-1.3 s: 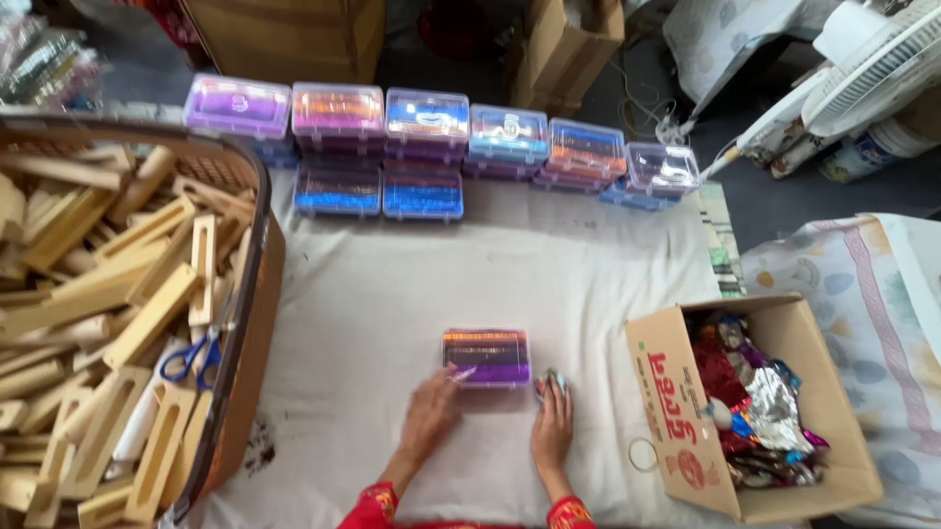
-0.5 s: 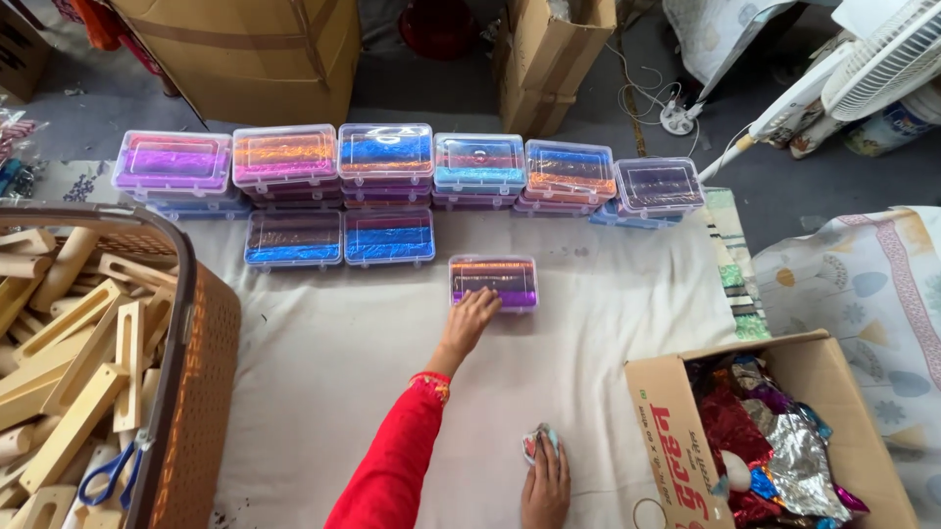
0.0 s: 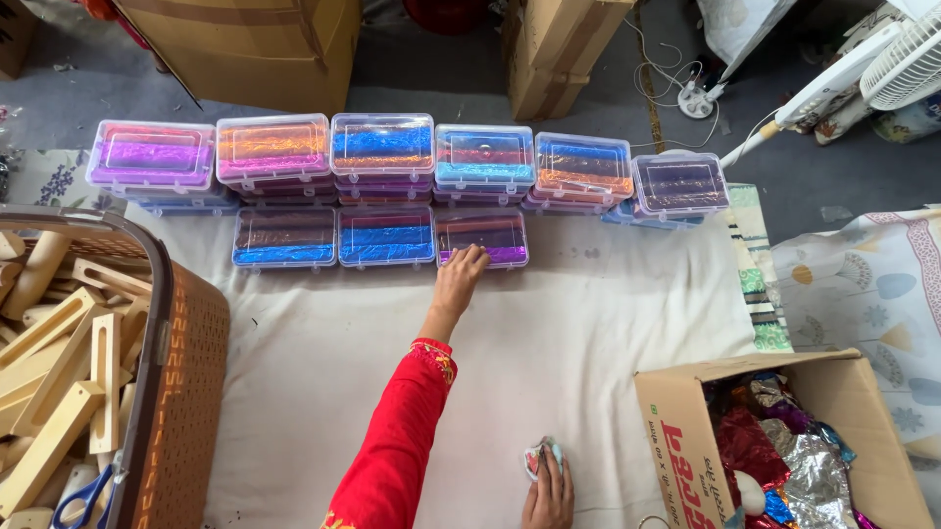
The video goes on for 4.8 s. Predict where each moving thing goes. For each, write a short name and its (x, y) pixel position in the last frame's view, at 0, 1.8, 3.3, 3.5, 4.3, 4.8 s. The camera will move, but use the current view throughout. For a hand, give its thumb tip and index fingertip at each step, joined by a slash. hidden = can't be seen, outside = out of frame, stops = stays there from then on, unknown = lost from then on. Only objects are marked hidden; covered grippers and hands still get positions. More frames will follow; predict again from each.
clear plastic box with orange, dark and purple rolls: (482, 240) (483, 209) stops
wooden block with two end holes: hidden hidden outside outside (1, 357) (17, 369)
left hand: (476, 265)/(485, 255) outside outside outside outside outside

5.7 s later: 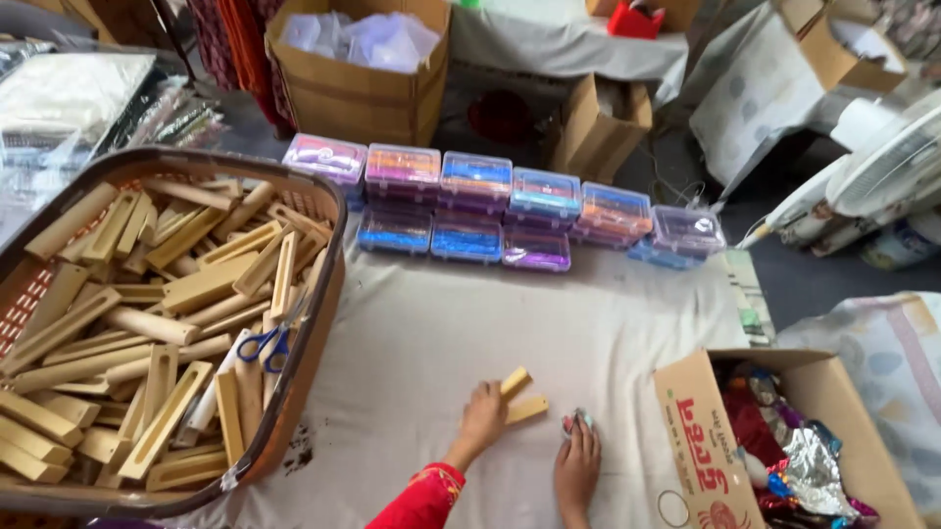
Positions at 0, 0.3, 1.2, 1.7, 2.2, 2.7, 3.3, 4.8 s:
small crumpled cloth wad: (578, 422) (579, 427) (563, 419) (513, 386) (502, 389) (516, 400) (524, 392) (487, 410)
slotted wooden block: (519, 411) (512, 422) (499, 409) (500, 404) (496, 407) (493, 414) (500, 407) (507, 407)
wooden block with two end holes: (506, 389) (457, 367) (430, 367) stops
left hand: (507, 415)/(500, 397) (456, 382)/(448, 353) (469, 415)/(474, 409) (460, 404)/(471, 406) (461, 409)/(473, 408) (458, 413)/(467, 412) (462, 406)/(472, 405) (468, 402)/(475, 403)
right hand: (570, 446)/(576, 423) (568, 444)/(575, 420) (563, 439)/(565, 414) (512, 410)/(499, 386) (517, 419)/(500, 389) (515, 434)/(498, 402) (528, 422)/(516, 389) (499, 441)/(480, 407)

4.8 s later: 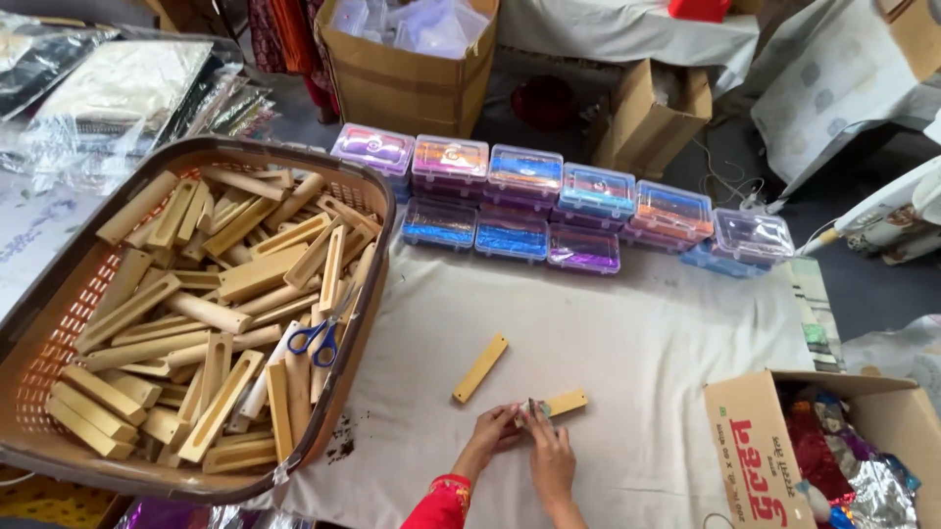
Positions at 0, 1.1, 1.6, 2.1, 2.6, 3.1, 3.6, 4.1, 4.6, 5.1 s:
small crumpled cloth wad: (535, 410) (522, 396) (526, 397) (523, 402) (539, 403) (602, 410) (597, 426) (593, 417) (561, 380) (567, 384)
slotted wooden block: (553, 407) (549, 392) (549, 392) (544, 397) (545, 402) (546, 399) (546, 390) (552, 386) (548, 396) (549, 399)
left hand: (514, 400)/(521, 401) (509, 398)/(519, 399) (506, 396)/(515, 395) (504, 399)/(515, 397) (508, 405)/(518, 404) (515, 401)/(520, 391) (521, 414)/(513, 379) (522, 397)/(520, 389) (519, 398)/(523, 397) (519, 404)/(524, 401)
right hand: (546, 442)/(528, 407) (534, 430)/(517, 396) (536, 427)/(517, 396) (536, 432)/(519, 402) (548, 432)/(534, 401) (594, 432)/(595, 411) (593, 438)/(600, 423) (595, 419)/(601, 408) (564, 383)/(564, 376) (566, 387)/(567, 382)

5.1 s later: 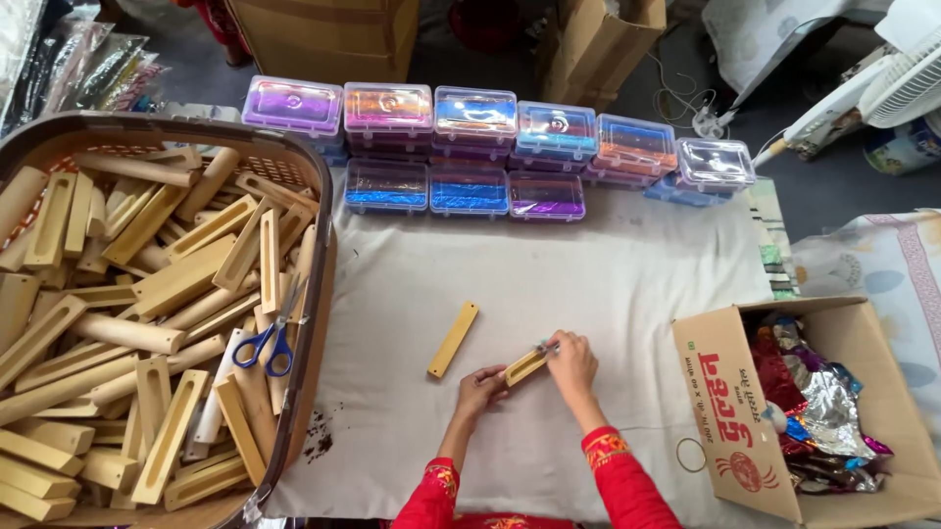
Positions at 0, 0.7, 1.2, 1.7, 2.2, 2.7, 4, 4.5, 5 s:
small crumpled cloth wad: (548, 347) (536, 354) (525, 366) (521, 363) (533, 355) (541, 355) (545, 364) stops
left hand: (502, 373)/(506, 368) (504, 373)/(506, 368) (500, 372)/(503, 367) (503, 372)/(504, 368) (503, 372)/(507, 367) (505, 372)/(507, 368) outside (513, 385)/(517, 363) (519, 406)/(507, 370)
right hand: (547, 350)/(548, 346) (538, 357)/(541, 350) (521, 373)/(522, 361) (527, 372)/(529, 365) (541, 359)/(542, 357) (542, 359)/(544, 358) (545, 368)/(548, 364) stops

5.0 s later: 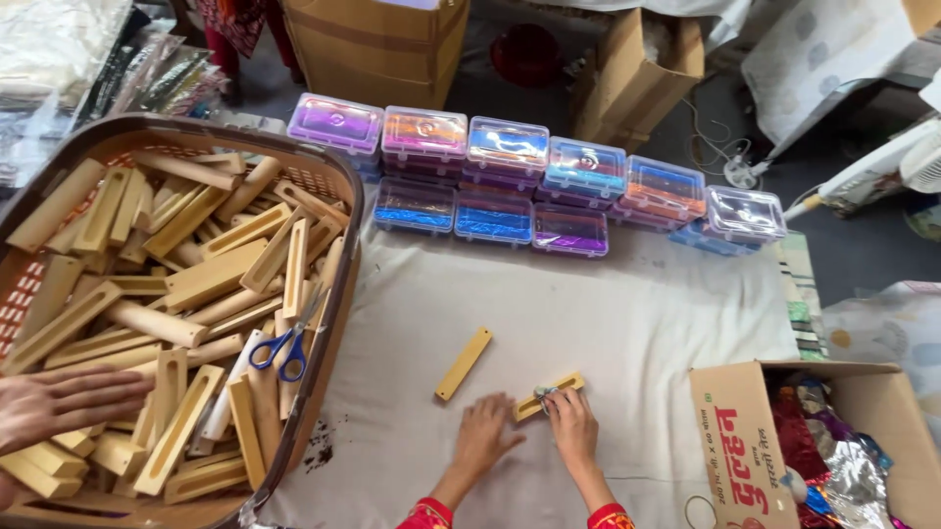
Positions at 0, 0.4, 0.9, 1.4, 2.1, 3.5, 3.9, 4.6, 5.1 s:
small crumpled cloth wad: (545, 395) (528, 402) (535, 391) (546, 387) (517, 406) (533, 395) (553, 388) (533, 390) (528, 399)
left hand: (520, 436)/(512, 398) (523, 431)/(513, 404) (516, 420)/(509, 403) (518, 419)/(510, 402) (517, 417)/(510, 402) (525, 396)/(515, 380) (516, 423)/(517, 411) (512, 399)/(518, 401) (512, 399)/(521, 399)
right hand: (547, 401)/(549, 397) (533, 405)/(537, 401) (545, 397)/(544, 392) (552, 387)/(554, 386) (530, 404)/(532, 397) (537, 399)/(539, 394) (555, 391)/(557, 375) (545, 404)/(536, 384) (539, 412)/(528, 391)

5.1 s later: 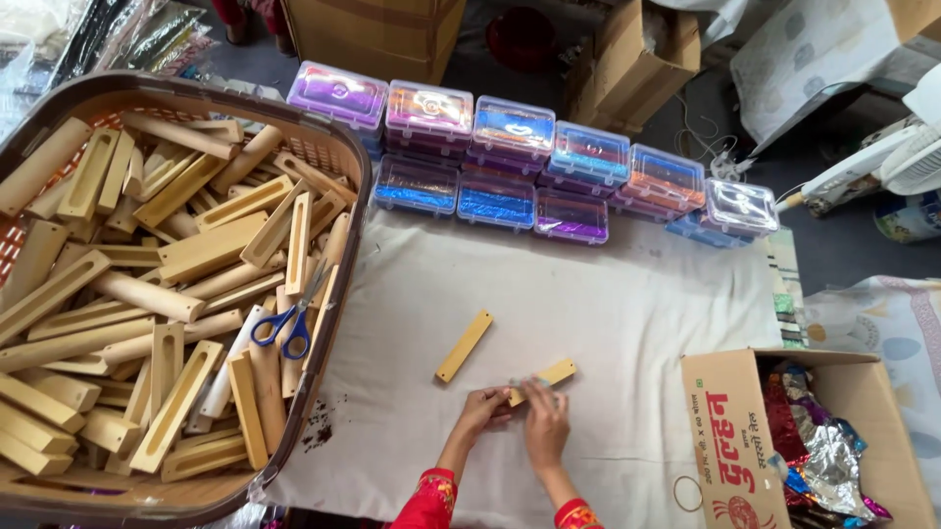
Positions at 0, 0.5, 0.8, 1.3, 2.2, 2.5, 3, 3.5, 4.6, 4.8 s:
small crumpled cloth wad: (525, 386) (516, 389) (560, 367) (539, 375) (538, 382) (553, 373) (528, 374) (520, 380) (520, 387) (544, 369)
right hand: (535, 400)/(525, 379) (527, 404)/(523, 386) (567, 385)/(558, 360) (555, 394)/(538, 368) (546, 402)/(535, 375) (565, 393)/(556, 368) (543, 402)/(532, 372) (537, 394)/(528, 369) (531, 405)/(517, 379) (557, 388)/(541, 362)

